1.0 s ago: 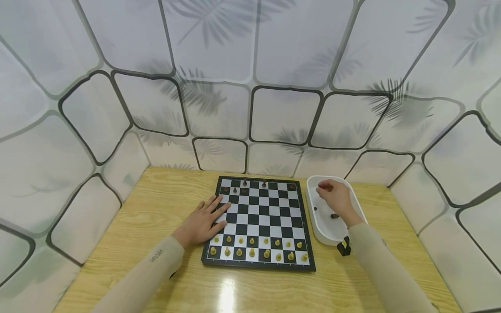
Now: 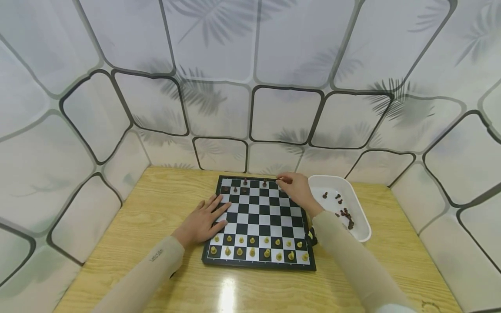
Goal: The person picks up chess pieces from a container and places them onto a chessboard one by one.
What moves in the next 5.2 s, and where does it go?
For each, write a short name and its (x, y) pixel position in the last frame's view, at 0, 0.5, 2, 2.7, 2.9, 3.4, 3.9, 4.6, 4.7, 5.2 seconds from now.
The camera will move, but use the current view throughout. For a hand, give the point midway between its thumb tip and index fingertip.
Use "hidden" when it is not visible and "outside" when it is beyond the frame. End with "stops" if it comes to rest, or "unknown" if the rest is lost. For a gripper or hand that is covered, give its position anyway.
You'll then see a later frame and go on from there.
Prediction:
dark brown chess pawn: (277, 179) (264, 181) (254, 189) (253, 194) stops
right hand: (276, 179) (262, 183) (254, 189) (252, 194) (252, 194) (260, 183) (295, 181) (335, 201) (339, 205) (340, 213)

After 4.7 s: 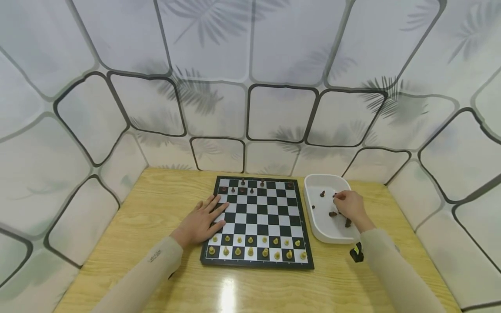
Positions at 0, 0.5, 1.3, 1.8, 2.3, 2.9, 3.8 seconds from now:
dark brown chess pawn: hidden hidden (331, 204) (328, 200) (321, 193) (308, 183) (283, 180)
right hand: (336, 199) (338, 207) (331, 207) (327, 201) (320, 194) (307, 183) (280, 181)

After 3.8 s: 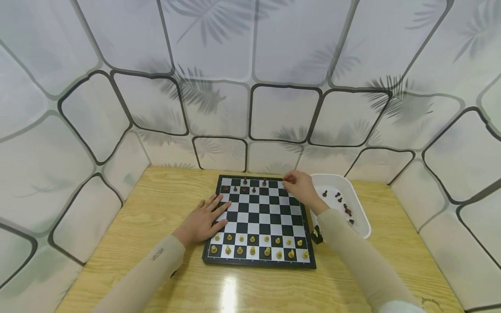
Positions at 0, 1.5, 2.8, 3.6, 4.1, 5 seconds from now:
dark brown chess pawn: (285, 179) (264, 187) stops
right hand: (283, 181) (264, 188) (262, 189) (278, 183) (313, 180) (326, 184)

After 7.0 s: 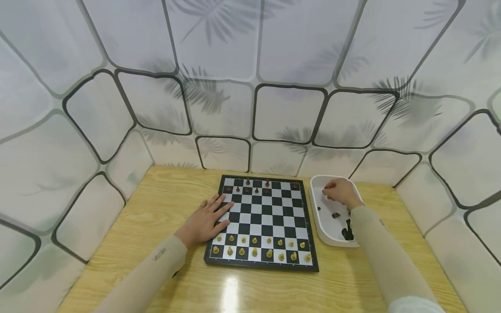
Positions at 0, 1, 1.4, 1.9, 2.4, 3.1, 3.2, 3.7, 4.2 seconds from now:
dark brown chess bishop: (324, 191) (307, 177) (293, 172) (281, 175) (277, 181) stops
right hand: (324, 191) (306, 176) (292, 171) (280, 174) (276, 180) stops

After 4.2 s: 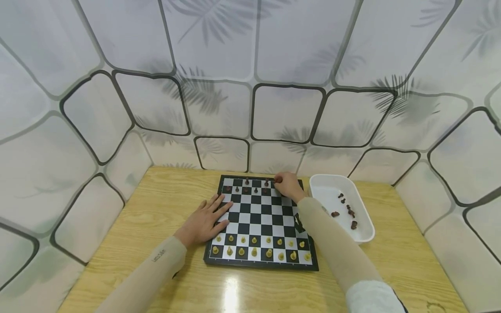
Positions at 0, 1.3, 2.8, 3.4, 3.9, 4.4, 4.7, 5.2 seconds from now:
dark brown chess knight: (335, 214) (335, 214) (333, 213) (332, 209) (333, 204) (323, 192) (315, 188) (301, 181)
right hand: (275, 181) (332, 191) (334, 214) (332, 212) (332, 205) (322, 191) (313, 188) (299, 182)

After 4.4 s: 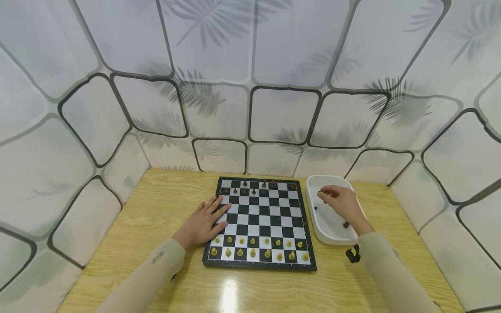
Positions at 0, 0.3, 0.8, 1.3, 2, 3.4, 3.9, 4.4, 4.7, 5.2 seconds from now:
dark brown chess knight: (320, 192) (312, 188) (298, 182) (292, 178) (287, 177) (283, 184) stops
right hand: (319, 192) (310, 189) (297, 183) (290, 179) (285, 179) (282, 184) (281, 184) (282, 181) (288, 175) (314, 180)

